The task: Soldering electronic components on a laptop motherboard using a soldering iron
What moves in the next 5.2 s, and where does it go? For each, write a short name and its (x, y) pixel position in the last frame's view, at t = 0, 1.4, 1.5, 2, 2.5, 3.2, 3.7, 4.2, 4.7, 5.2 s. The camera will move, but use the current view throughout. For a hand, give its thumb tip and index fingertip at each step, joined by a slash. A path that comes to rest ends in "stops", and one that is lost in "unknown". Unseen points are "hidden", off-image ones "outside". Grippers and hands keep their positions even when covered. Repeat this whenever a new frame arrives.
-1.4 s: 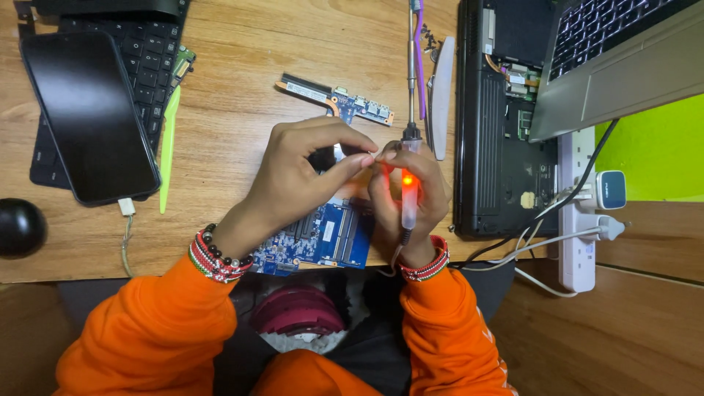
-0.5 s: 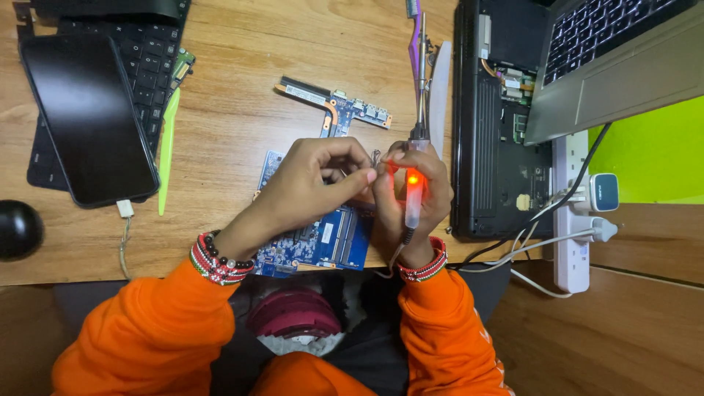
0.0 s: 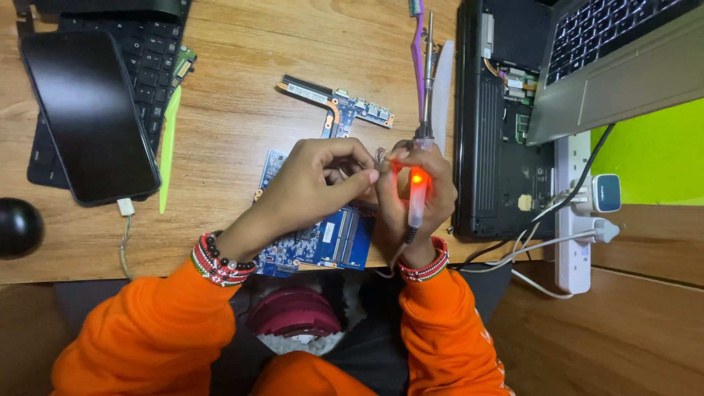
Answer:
soldering iron with clear glowing handle: (422, 147) (411, 135) (412, 135) (407, 134) (409, 133) (405, 131) (395, 135) (424, 127) (425, 128) (430, 138)
small bundle of solder wire: (380, 157) (380, 170) (376, 157) (374, 164) (380, 166) (379, 157) (362, 145) (340, 123) hidden hidden
left hand: (369, 173)/(375, 177) (366, 161)/(376, 171) (364, 157)/(371, 163) (364, 160)/(370, 168) (368, 164)/(376, 173) (374, 159)/(369, 159) (357, 148)/(356, 148) (335, 120)/(344, 115) (315, 103)/(325, 89) (269, 104)/(280, 96)
right hand: (382, 159)/(397, 159) (384, 157)/(404, 149) (383, 158)/(405, 150) (380, 161)/(406, 148) (385, 162)/(410, 144) (378, 160)/(400, 149) (374, 168)/(389, 155) (391, 153)/(401, 141) stops

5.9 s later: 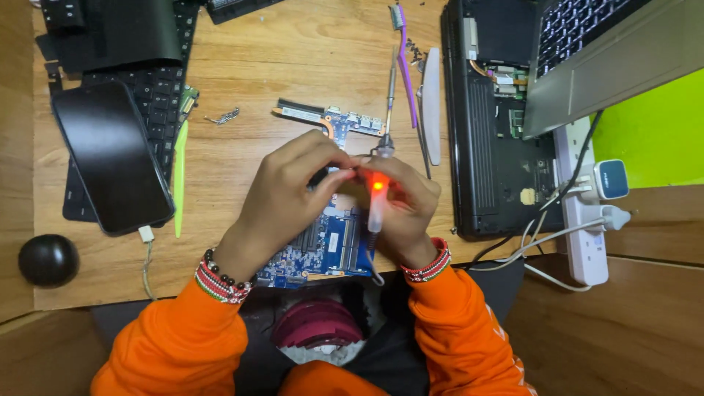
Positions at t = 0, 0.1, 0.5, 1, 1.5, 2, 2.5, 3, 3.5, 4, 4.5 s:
soldering iron with clear glowing handle: (384, 154) (383, 155) (406, 142) (390, 139) (417, 146) (404, 165) (396, 164) stops
blue laptop motherboard: (321, 221) (321, 221) (321, 221) (309, 215) stops
left hand: (356, 171)/(352, 166) (352, 164)/(347, 165) (319, 143)/(313, 148) (299, 140)/(302, 135) (314, 138)/(309, 146) (314, 139)/(309, 144) (311, 141)/(311, 139) (310, 140)/(311, 138) (310, 140)/(311, 140) (307, 140)/(310, 137) (292, 131)/(297, 130)
right hand: (349, 177)/(364, 164) (351, 180)/(364, 163) (377, 156)/(380, 148) (379, 159)/(375, 136) (407, 161)/(428, 150) (413, 167)/(426, 164) (407, 164)/(417, 163) stops

